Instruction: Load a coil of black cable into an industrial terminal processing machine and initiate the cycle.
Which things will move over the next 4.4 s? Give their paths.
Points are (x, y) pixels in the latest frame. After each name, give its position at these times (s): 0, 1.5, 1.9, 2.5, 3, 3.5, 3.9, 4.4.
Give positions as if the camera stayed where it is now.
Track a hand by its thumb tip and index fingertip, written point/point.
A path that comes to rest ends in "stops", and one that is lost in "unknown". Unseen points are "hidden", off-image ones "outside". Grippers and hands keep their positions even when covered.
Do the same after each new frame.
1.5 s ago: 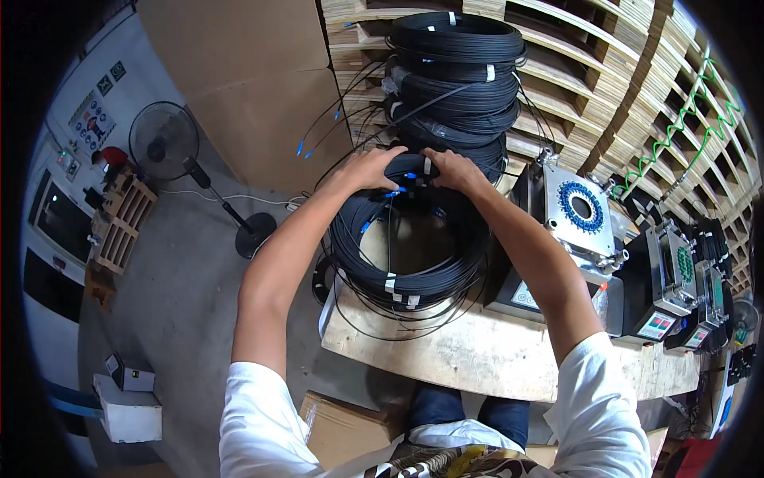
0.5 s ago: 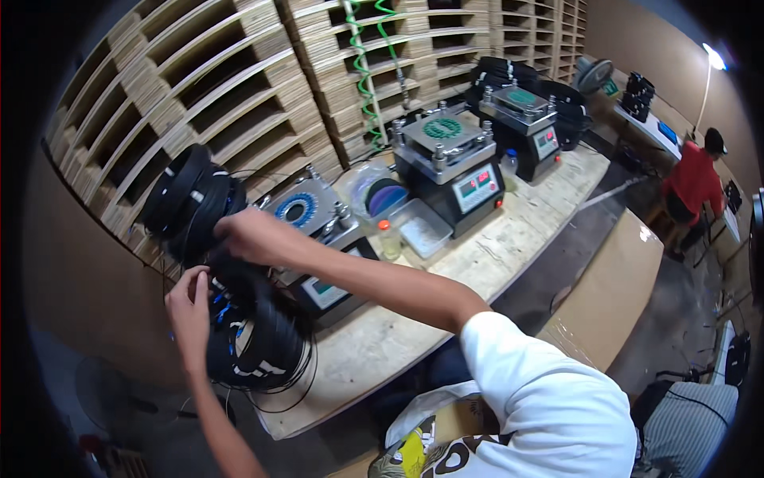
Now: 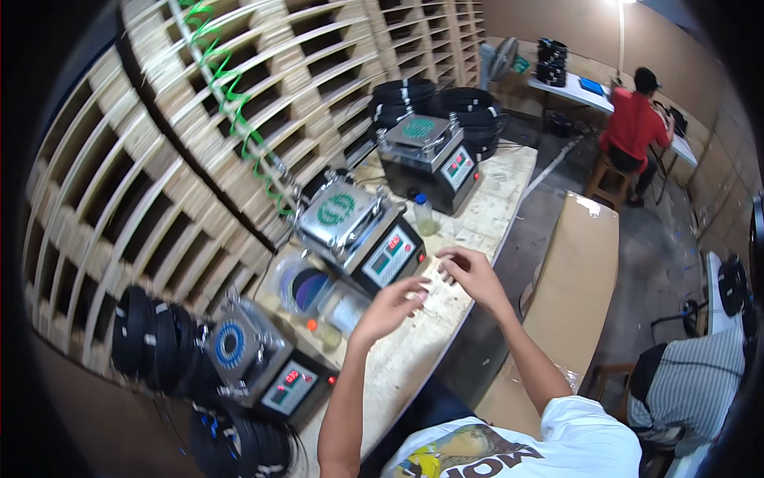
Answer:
black cable coil with blue connectors: (467, 103) (466, 104) (459, 102) (473, 54) (461, 71) (442, 74) (437, 91) (438, 124)
left hand: (422, 295)/(427, 284) (501, 110)/(498, 116) (449, 103)/(448, 109) (467, 53)/(466, 55) (453, 70)/(445, 72) (432, 61)/(422, 56) (424, 69)/(407, 45) (424, 96)/(421, 75)
right hand: (447, 260)/(439, 254) (490, 102)/(496, 112) (483, 90)/(482, 91) (499, 37)/(498, 41) (504, 57)/(500, 51) (479, 37)/(467, 22) (471, 51)/(460, 32) (458, 79)/(441, 62)

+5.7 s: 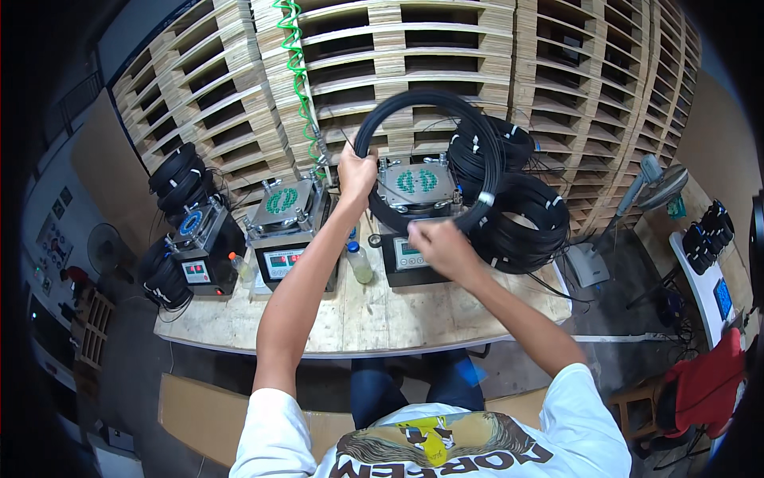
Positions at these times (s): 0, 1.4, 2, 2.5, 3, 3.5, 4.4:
black cable coil with blue connectors: (427, 164) (402, 150) (417, 194) (419, 215) (418, 226) (419, 225) (418, 219)
left hand: (375, 152)/(367, 135) (382, 189)/(350, 181) (368, 199)/(345, 173) (379, 213)/(359, 192) (380, 229)/(363, 213) (334, 186)/(316, 176) (371, 194)/(379, 197)
right hand: (414, 225)/(421, 238) (459, 163)/(453, 156) (489, 160)/(477, 184) (479, 180)/(472, 204) (477, 190)/(467, 210) (492, 157)/(487, 161) (439, 176)/(429, 176)

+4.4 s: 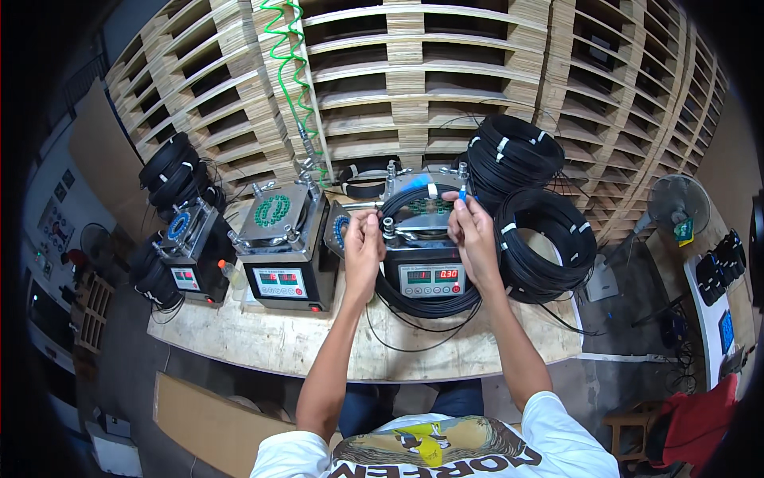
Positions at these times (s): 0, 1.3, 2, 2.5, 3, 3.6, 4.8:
black cable coil with blue connectors: (431, 251) (431, 249) (432, 249) (433, 249) (430, 251) (416, 260) (432, 248)
left hand: (376, 215)/(385, 219) (449, 281)/(450, 267) (445, 280)/(450, 269) (461, 300)/(462, 291) (439, 274)/(439, 267) (251, 282)/(251, 285) (267, 227)/(266, 224)
right hand: (461, 201)/(448, 198) (456, 291)/(449, 273) (469, 304)/(461, 293) (463, 312)/(458, 299) (468, 299)/(460, 294) (470, 273)/(462, 271) (481, 250)/(468, 245)

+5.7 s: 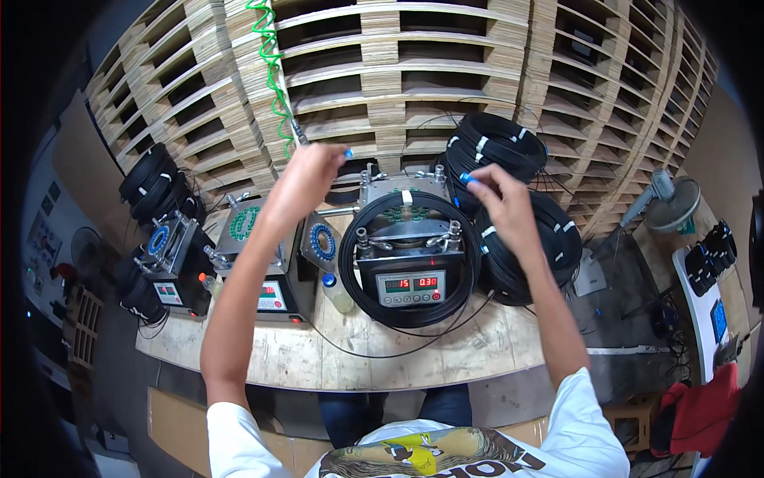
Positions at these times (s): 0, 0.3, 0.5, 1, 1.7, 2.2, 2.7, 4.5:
left hand: (343, 159)/(349, 149) (368, 145)/(370, 138) (386, 175)/(391, 170) (384, 185)/(389, 181) (391, 184)/(393, 184) (390, 185)/(393, 184) (405, 180)/(407, 181) (411, 176)/(422, 181)
right hand: (474, 183)/(475, 179) (437, 143)/(440, 140) (419, 171)/(420, 168) (418, 183)/(414, 183) (420, 191)/(416, 183) (421, 190)/(416, 184) (422, 190)/(413, 183) (447, 161)/(440, 161)

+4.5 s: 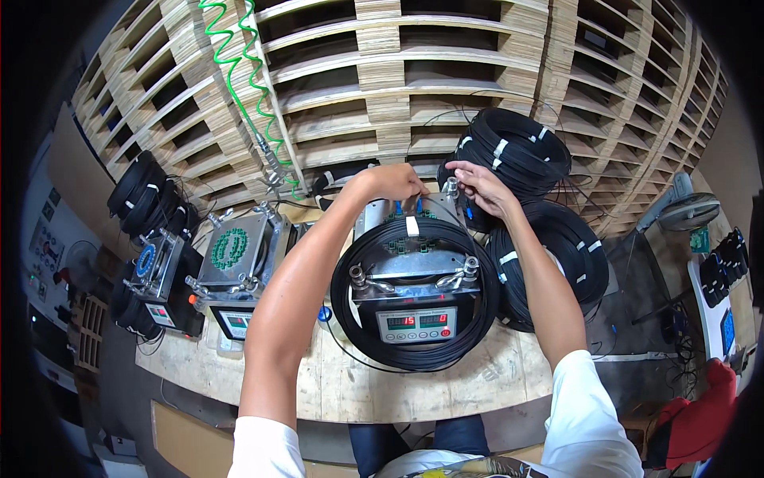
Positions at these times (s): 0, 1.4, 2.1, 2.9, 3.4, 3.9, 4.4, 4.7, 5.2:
metal clamp lever: (371, 284) (371, 284) (371, 284) (353, 285) (348, 295) (349, 281) stops
metal clamp lever: (460, 275) (460, 275) (460, 275) (458, 274) (460, 272) (462, 277) (465, 277) (474, 276) (479, 280)
left hand: (417, 188)/(429, 192) (349, 175)/(355, 178) (355, 209)/(352, 197) (354, 286)/(348, 279) (350, 286)/(338, 275) (351, 283)/(343, 285) stops
right hand: (459, 168)/(450, 168) (446, 196)/(467, 167) (464, 201)/(474, 173) (488, 253)/(485, 236) (485, 257)/(484, 237) (462, 288)/(476, 284) (487, 266)/(495, 255) (487, 271)/(493, 263) (475, 287)/(488, 278)

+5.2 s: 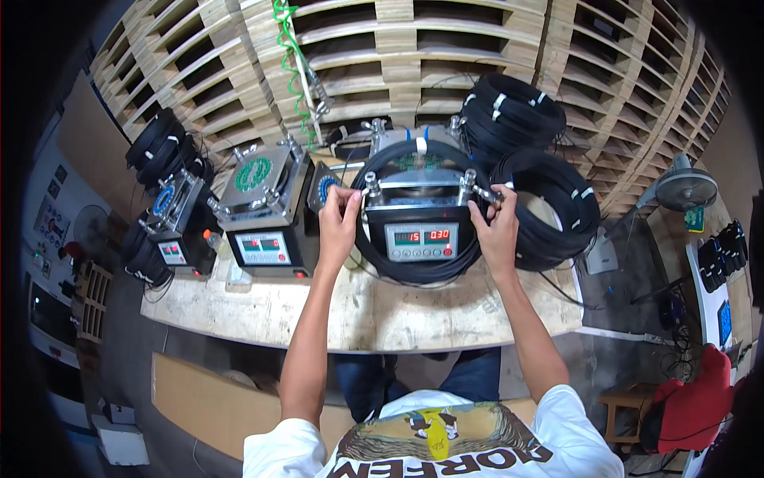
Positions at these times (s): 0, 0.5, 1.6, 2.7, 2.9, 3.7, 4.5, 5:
left hand: (362, 192)/(359, 198) (363, 186)/(360, 192) (370, 258)/(370, 264) (371, 261)/(369, 256) (364, 260)/(351, 248) (352, 139)/(351, 138) (366, 122)/(366, 125) (371, 114)/(377, 129)
right hand: (479, 206)/(491, 199) (447, 249)/(450, 240) (468, 254)/(492, 238) (507, 220)/(504, 215) (515, 209)/(511, 204) (496, 124)/(494, 134) (480, 108)/(477, 119) (479, 115)/(466, 128)

